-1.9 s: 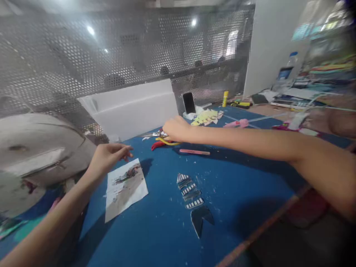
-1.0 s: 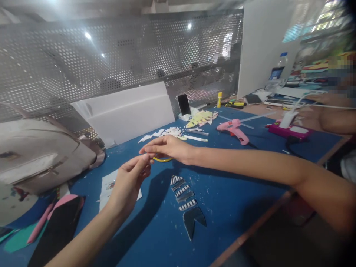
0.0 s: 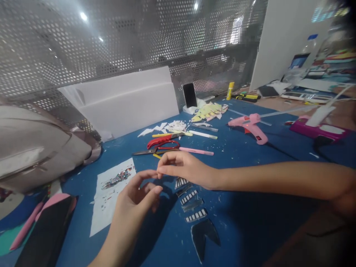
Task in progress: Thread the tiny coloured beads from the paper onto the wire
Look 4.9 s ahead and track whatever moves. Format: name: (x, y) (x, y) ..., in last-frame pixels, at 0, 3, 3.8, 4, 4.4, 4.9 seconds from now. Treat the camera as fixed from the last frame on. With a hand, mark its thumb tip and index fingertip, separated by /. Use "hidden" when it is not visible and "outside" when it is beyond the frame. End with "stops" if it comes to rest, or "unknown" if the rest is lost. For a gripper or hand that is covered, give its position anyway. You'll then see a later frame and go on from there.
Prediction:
left hand: (160, 182)/(157, 172) (160, 184)/(159, 185) (157, 181)/(155, 180) (150, 175)/(154, 181) (154, 178)/(152, 181) (154, 180)/(152, 183)

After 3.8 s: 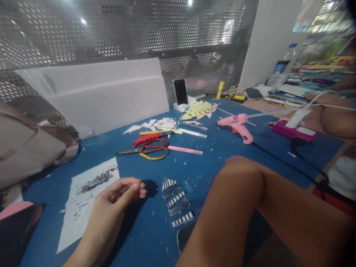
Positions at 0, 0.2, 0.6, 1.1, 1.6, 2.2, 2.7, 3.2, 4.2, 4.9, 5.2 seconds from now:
left hand: (142, 184)/(140, 182) (135, 177)/(139, 183) (139, 181)/(137, 184) (139, 183)/(137, 186) (140, 182)/(134, 184) (139, 184)/(132, 178) (139, 183)/(136, 184) (139, 184)/(136, 182) (141, 185)/(138, 187) (139, 182)/(139, 183) (139, 184)/(140, 184)

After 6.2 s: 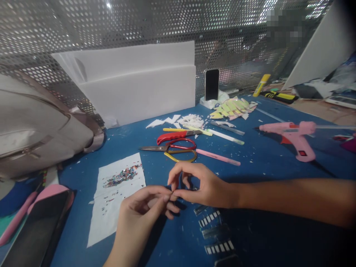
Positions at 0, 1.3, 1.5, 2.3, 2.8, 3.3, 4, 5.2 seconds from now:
left hand: (171, 194)/(172, 195) (173, 195)/(172, 197) (171, 193)/(169, 192) (173, 194)/(172, 194) (166, 189)/(164, 194) (165, 187)/(158, 196) (159, 185)/(153, 193) (154, 182)/(154, 194)
right hand: (175, 197)/(170, 186) (176, 197)/(175, 196) (178, 191)/(174, 190) (174, 190)/(180, 192) (174, 195)/(180, 197) (174, 195)/(176, 197) (175, 195)/(177, 198) (174, 190)/(180, 200)

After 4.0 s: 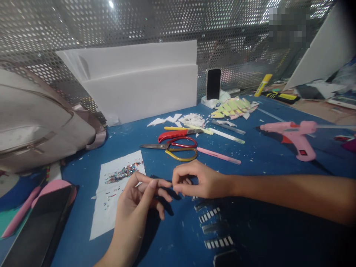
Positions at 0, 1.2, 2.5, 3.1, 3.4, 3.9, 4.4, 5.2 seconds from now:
thin wire: (171, 187) (172, 186) (171, 186) (175, 174) (180, 169) (182, 155) (182, 158) hidden
left hand: (161, 181)/(155, 188) (156, 178)/(156, 189) (155, 180)/(153, 188) (155, 180)/(155, 190) (159, 183)/(161, 194) (159, 181)/(160, 193) (159, 181)/(160, 192) (177, 214)/(170, 229)
right hand: (176, 191)/(178, 194) (175, 186)/(181, 196) (174, 188)/(178, 193) (179, 169)/(185, 179) (182, 166)/(188, 174) (185, 151)/(187, 162) (185, 155)/(184, 170) (173, 248)/(160, 249)

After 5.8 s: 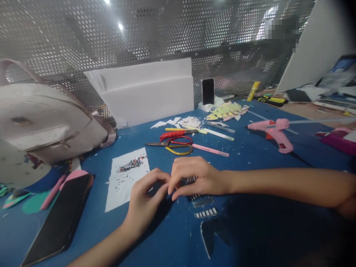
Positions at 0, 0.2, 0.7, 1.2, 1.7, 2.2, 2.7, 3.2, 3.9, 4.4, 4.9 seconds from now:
thin wire: hidden hidden hidden (167, 172) (167, 165) (156, 146) (155, 165) (156, 167) (158, 173) (157, 174) (155, 168)
left hand: (171, 182)/(173, 189) (170, 180)/(172, 184) (173, 183)/(174, 186) (173, 182)/(173, 184) (172, 174)/(173, 177) (146, 168)/(149, 167) (147, 171)/(148, 169) (144, 170)/(147, 170) (153, 175)/(151, 173) (153, 176)/(153, 174) (150, 174)/(149, 172)
right hand: (174, 200)/(170, 194) (172, 197)/(170, 194) (169, 180)/(168, 176) (169, 178)/(167, 173) (171, 164)/(169, 162) (158, 143)/(159, 147) (158, 167)/(160, 169) (160, 169)/(161, 170) (163, 174)/(165, 174) (161, 174)/(162, 176) (160, 168)/(151, 161)

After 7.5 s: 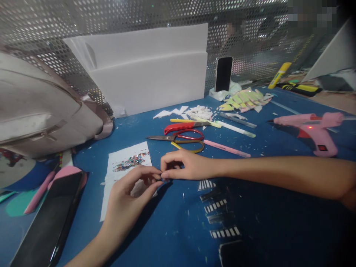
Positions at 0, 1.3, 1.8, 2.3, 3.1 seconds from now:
left hand: (159, 181)/(161, 177) (154, 175)/(156, 175) (141, 168)/(142, 168) (148, 170)/(149, 174) (158, 180)/(155, 176)
right hand: (162, 179)/(168, 180) (162, 175)/(169, 178) (162, 170)/(164, 172) (162, 171)/(165, 172) (169, 181)/(174, 181)

